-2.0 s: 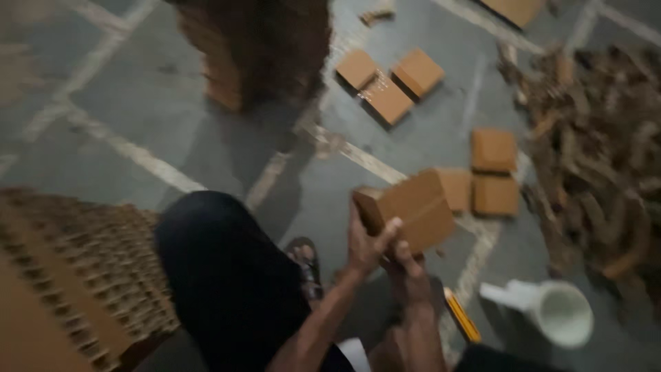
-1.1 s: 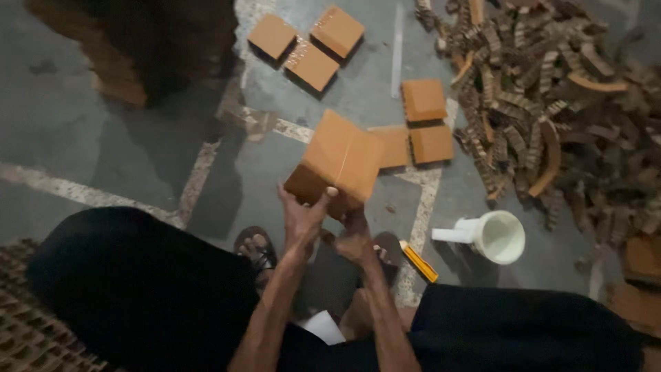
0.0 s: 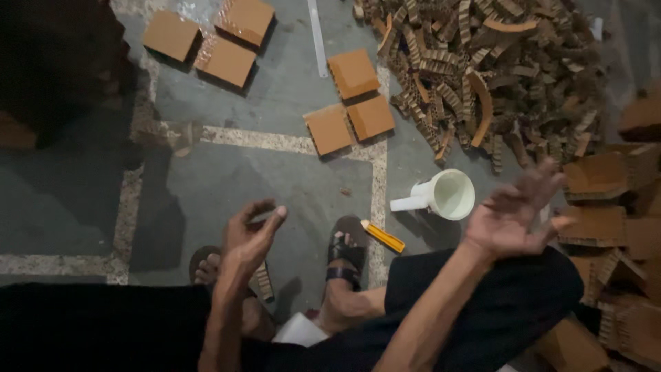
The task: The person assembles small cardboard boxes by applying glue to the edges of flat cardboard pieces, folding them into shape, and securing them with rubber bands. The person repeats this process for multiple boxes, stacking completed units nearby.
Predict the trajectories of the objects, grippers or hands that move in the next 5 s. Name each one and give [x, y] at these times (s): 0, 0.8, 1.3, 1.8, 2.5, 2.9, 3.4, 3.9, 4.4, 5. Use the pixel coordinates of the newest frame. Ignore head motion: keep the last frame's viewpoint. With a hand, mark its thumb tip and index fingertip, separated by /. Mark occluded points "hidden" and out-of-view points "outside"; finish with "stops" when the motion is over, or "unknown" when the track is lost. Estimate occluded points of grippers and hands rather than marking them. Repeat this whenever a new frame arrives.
three-panel cardboard corner box: [357, 107] [342, 108] [270, 193] [268, 190] [257, 181] [261, 185] [265, 199] [267, 201] [275, 203] [278, 207]
left hand: [283, 209]/[272, 203] [299, 208]/[277, 200] [274, 212]/[232, 215] [275, 222]/[253, 214] [250, 193]/[231, 187] [257, 173]/[246, 160] [265, 196]/[273, 174] [266, 197]/[276, 174] [276, 186]/[274, 171] [281, 186]/[271, 171]
right hand: [502, 171]/[506, 156] [356, 149]/[350, 98] [321, 187]/[356, 169] [306, 189]/[322, 173] [286, 199]/[296, 183] [286, 196]/[295, 183] [286, 196]/[296, 182] [286, 196]/[294, 181] [282, 209]/[295, 175] [321, 228]/[325, 223]

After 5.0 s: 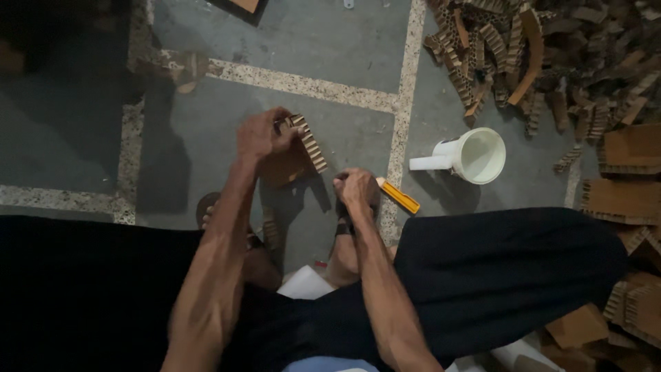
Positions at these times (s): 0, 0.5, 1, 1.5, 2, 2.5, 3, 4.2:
three-panel cardboard corner box: [293, 153] [298, 154] [286, 153] [286, 153] [286, 153] [286, 153] [286, 153] [278, 154]
thin yellow rubber band: hidden hidden hidden hidden hidden [343, 143] [328, 152] [278, 159]
left hand: [297, 131]/[287, 114] [304, 128]/[291, 95] [343, 146]/[349, 142] [344, 145]/[348, 142] [335, 138]/[337, 139] [338, 138]/[336, 128] [310, 160]/[316, 149] [239, 155]/[205, 135]
right hand: [334, 181]/[339, 176] [363, 157]/[359, 155] [367, 159]/[364, 159] [364, 152]/[357, 144] [371, 154]/[377, 146] [345, 152]/[344, 131] [349, 145]/[351, 134] [304, 163]/[301, 123]

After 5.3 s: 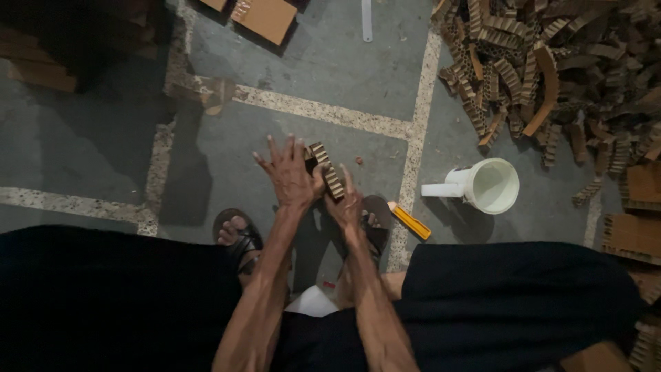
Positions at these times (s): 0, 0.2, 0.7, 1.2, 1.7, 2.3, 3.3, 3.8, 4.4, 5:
three-panel cardboard corner box: [318, 170] [319, 170] [318, 169] [318, 167] [318, 169] [298, 152] [309, 224] [297, 229] [320, 245] [313, 233]
thin yellow rubber band: hidden hidden hidden hidden hidden hidden [315, 204] [330, 197] [329, 213] [328, 229]
left hand: [320, 169]/[298, 141] [320, 167]/[299, 143] [322, 164]/[302, 138] [320, 161]/[301, 137] [322, 162]/[300, 135] [343, 190]/[318, 158] [267, 175]/[284, 174] [304, 191]/[297, 174] [326, 215]/[320, 197] [310, 202]/[298, 186]
right hand: [326, 194]/[342, 168] [324, 189]/[333, 178] [324, 183]/[334, 184] [324, 181]/[332, 180] [324, 181]/[334, 180] [316, 173]/[329, 160] [366, 164]/[372, 122] [371, 157]/[381, 120] [390, 127]/[402, 100] [387, 164]/[406, 129]

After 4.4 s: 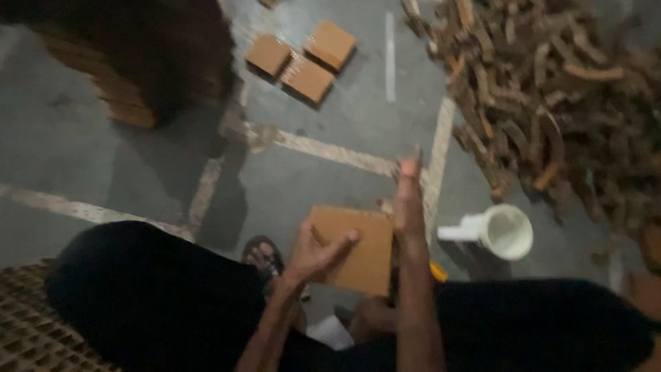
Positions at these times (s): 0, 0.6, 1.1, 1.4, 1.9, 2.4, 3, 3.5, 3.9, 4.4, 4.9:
three-panel cardboard corner box: [353, 248] [346, 239] [342, 234] [351, 243] [348, 242] [353, 246] [350, 235] [351, 231] [347, 225] [353, 244] [354, 249]
thin yellow rubber band: [357, 235] [355, 249] [347, 248] [358, 247] [358, 241] [365, 247] [352, 254] [353, 247] [341, 234] [353, 249] [359, 253]
left hand: [354, 237]/[348, 223] [341, 224]/[330, 213] [329, 218]/[324, 213] [341, 224]/[337, 220] [337, 221]/[335, 220] [342, 227]/[339, 221] [332, 223]/[332, 217] [317, 218]/[323, 207] [294, 211]/[317, 203] [329, 220]/[344, 219] [338, 223]/[344, 220]
right hand: [411, 165]/[421, 146] [408, 193]/[424, 167] [392, 220]/[408, 192] [408, 193]/[424, 166] [398, 188]/[415, 158] [410, 183]/[425, 154] [404, 203]/[419, 177] [411, 214]/[433, 190] [450, 204]/[470, 182] [383, 231]/[399, 174] [396, 233]/[398, 188]

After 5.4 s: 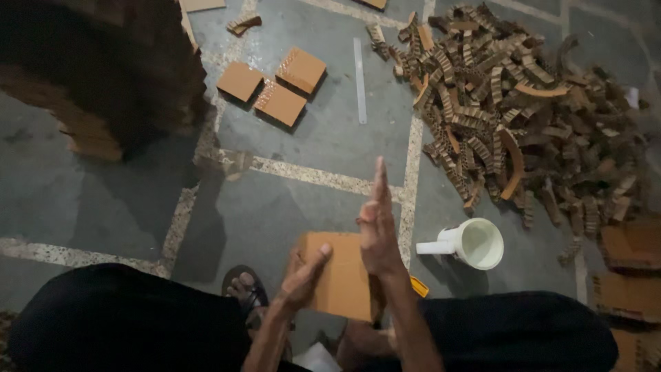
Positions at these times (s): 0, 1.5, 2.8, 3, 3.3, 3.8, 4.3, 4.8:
three-panel cardboard corner box: [339, 275] [320, 246] [326, 205] [339, 208] [345, 201] [610, 160] hidden hidden
three-panel cardboard corner box: [277, 90] [277, 90] [277, 90] [277, 90] [277, 90] [277, 90] [277, 90] [264, 99]
thin yellow rubber band: hidden [323, 255] [331, 225] [332, 221] [348, 207] hidden hidden hidden
left hand: [329, 248]/[338, 247] [293, 230]/[298, 224] [299, 220]/[305, 212] [295, 225]/[305, 234] [237, 222]/[251, 223] [265, 221]/[275, 223] [306, 239]/[302, 237] [307, 242]/[301, 241]
right hand: [374, 208]/[383, 166] [369, 246]/[380, 198] [340, 246]/[367, 217] [359, 235]/[359, 237] [367, 229]/[352, 236] [554, 231]/[538, 214] [284, 145]/[290, 116] [271, 135]/[284, 109]

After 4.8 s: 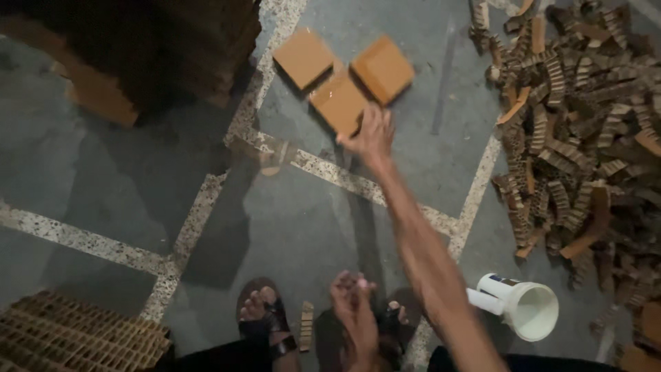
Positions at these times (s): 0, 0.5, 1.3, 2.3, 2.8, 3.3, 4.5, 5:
three-panel cardboard corner box: [342, 88] [360, 242] [350, 238] [350, 236] [357, 255] [367, 265] [386, 316] [386, 316]
left hand: [361, 284]/[350, 276] [345, 270]/[311, 272] [349, 281]/[324, 264] [345, 206]/[336, 196] [351, 242]/[364, 221] [377, 244]/[367, 221] [415, 275]/[412, 258] [405, 272]/[405, 269]
right hand: [339, 136]/[364, 109] [401, 255]/[433, 245] [374, 263]/[392, 251] [370, 257]/[385, 250] [368, 257]/[385, 253] [361, 264]/[386, 248] [420, 268]/[417, 259] [424, 281]/[420, 274]

